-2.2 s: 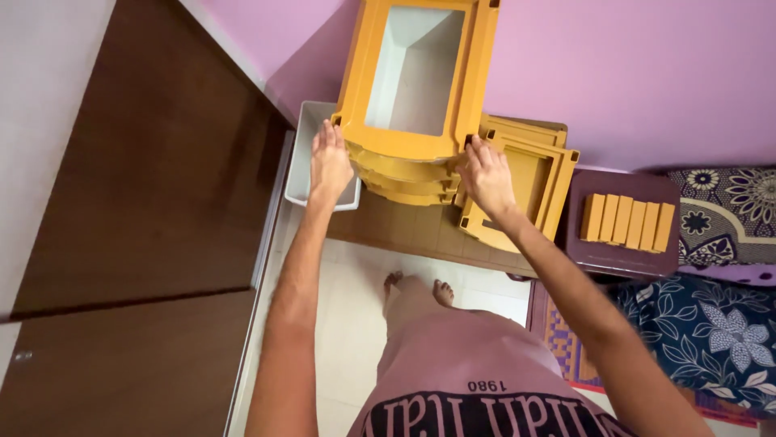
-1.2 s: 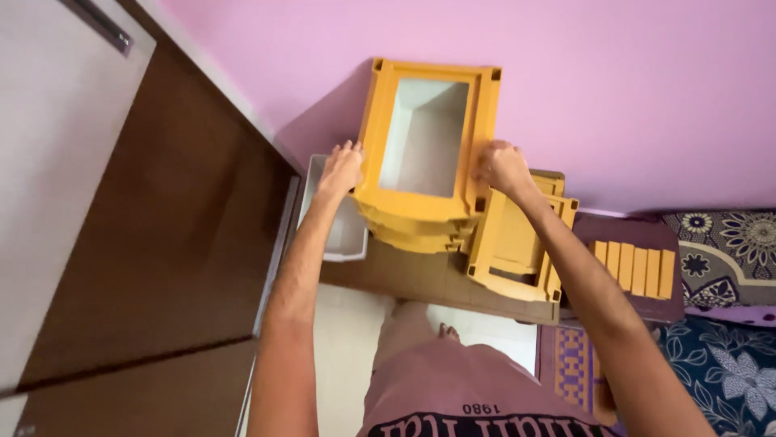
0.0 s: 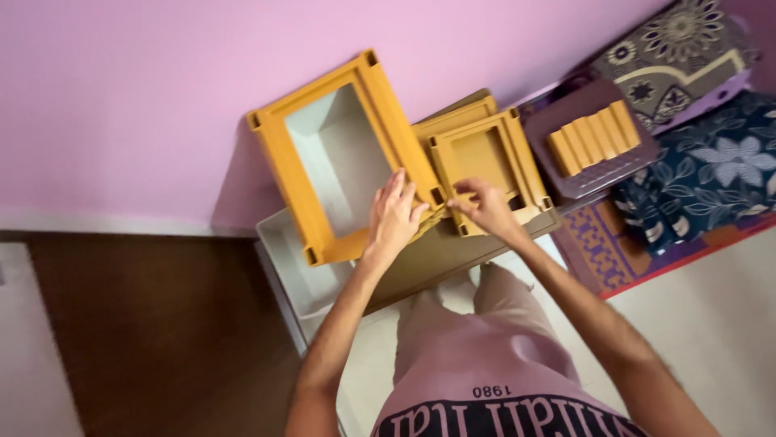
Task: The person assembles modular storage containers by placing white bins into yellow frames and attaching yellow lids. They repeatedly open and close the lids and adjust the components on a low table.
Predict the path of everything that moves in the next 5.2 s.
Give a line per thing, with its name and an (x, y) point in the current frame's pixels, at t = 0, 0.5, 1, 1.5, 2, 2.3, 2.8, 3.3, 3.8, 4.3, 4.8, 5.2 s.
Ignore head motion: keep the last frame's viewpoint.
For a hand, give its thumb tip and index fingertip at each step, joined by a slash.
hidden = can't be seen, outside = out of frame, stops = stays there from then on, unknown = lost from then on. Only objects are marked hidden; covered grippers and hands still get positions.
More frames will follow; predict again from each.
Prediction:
left hand: (426, 206)/(411, 182) (442, 187)/(423, 163) (442, 198)/(427, 180) (439, 216)/(437, 184) (441, 214)/(433, 178) (448, 213)/(440, 179) (447, 203)/(445, 175) (438, 204)/(413, 166) (436, 206)/(395, 184) (407, 219)/(379, 197) (377, 237)/(351, 211) (363, 228)/(354, 204)
right hand: (448, 203)/(457, 185) (508, 248)/(510, 239) (510, 238)/(510, 228) (480, 243)/(478, 229) (479, 254)/(475, 239) (488, 263)/(486, 247) (493, 258)/(489, 244) (452, 168)/(477, 185) (405, 175)/(422, 186) (410, 184)/(430, 181) (345, 188)/(367, 196) (268, 232)/(288, 234)

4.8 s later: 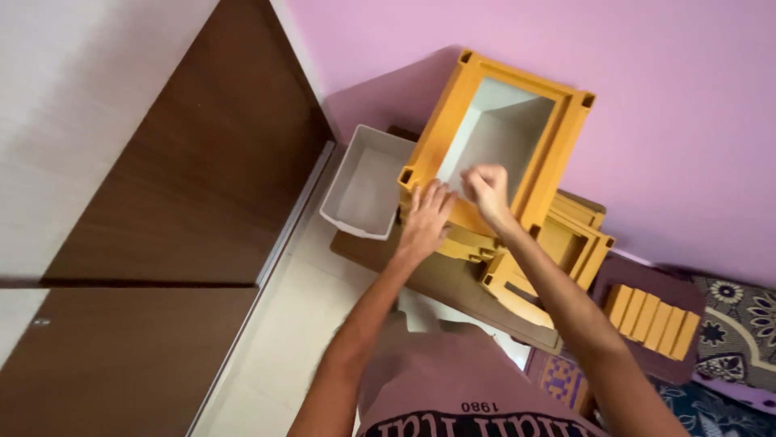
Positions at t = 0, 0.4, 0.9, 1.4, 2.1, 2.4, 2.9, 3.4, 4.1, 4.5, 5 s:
left hand: (449, 231)/(453, 196) (448, 216)/(459, 193) (452, 222)/(460, 197) (462, 161)/(461, 136) (459, 143)/(458, 111) (460, 148)/(462, 116) (456, 151)/(457, 122) (458, 147)/(453, 127) (560, 305)/(565, 294) (590, 343)/(591, 334) (578, 351)/(573, 341)
right hand: (468, 176)/(478, 195) (379, 155)/(392, 170) (388, 160)/(406, 173) (454, 83)/(460, 99) (437, 51)/(445, 65) (527, 69)/(531, 86) (583, 83)/(581, 96) (567, 175)/(567, 194) (596, 358)/(589, 375) (638, 386)/(631, 398) (642, 368)/(649, 374)

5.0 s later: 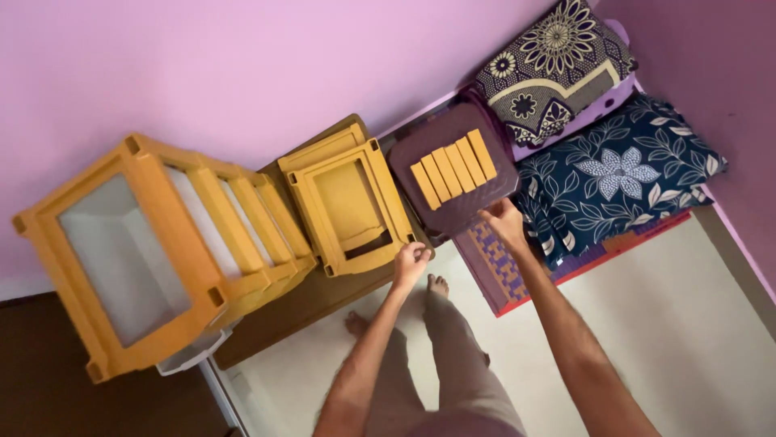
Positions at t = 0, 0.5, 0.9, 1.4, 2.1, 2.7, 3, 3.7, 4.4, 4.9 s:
yellow plastic post: (483, 154) (483, 154) (483, 144) (490, 141) (367, 182) (218, 266) (210, 196) (172, 100) (171, 106) (120, 109)
left hand: (430, 248)/(423, 242) (450, 229)/(440, 211) (451, 219)/(438, 205) (443, 207)/(434, 198) (359, 212)/(351, 203) (228, 289)/(214, 278) (252, 254)/(233, 240) (265, 219)/(248, 205) (261, 220)/(243, 207) (271, 218)/(257, 208)
right hand: (480, 211)/(491, 207) (466, 177)/(496, 149) (472, 173)/(491, 148) (488, 151)/(489, 148) (387, 172)/(385, 164) (247, 237)/(262, 217) (228, 181)/(239, 167) (185, 108)/(185, 81) (189, 121)/(184, 86) (131, 108)/(132, 83)

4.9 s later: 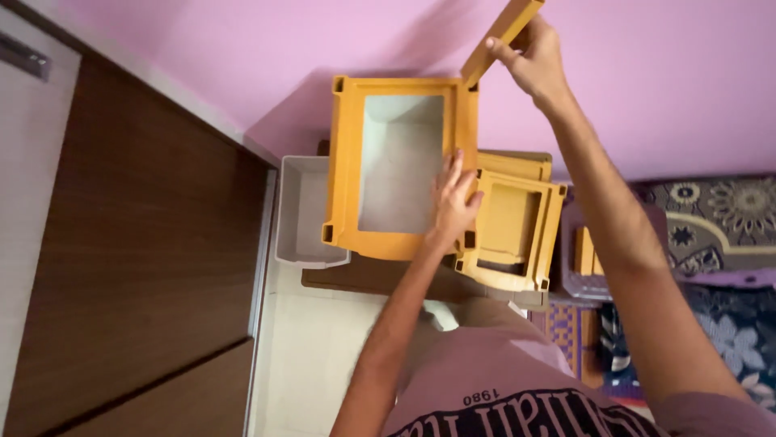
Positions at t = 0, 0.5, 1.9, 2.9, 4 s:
yellow plastic post: (501, 36) (572, 203) (638, 194) (641, 205) (641, 205)
yellow plastic post: (638, 248) (638, 248) (638, 248) (652, 222) (618, 202)
left hand: (484, 194)/(476, 178) (533, 233)/(526, 212) (585, 291)/(580, 287) (604, 288)/(603, 287) (554, 223)/(544, 204)
right hand: (489, 40)/(501, 21) (568, 197)/(559, 196) (628, 205)/(627, 195) (610, 238)/(631, 234) (585, 195)/(582, 168)

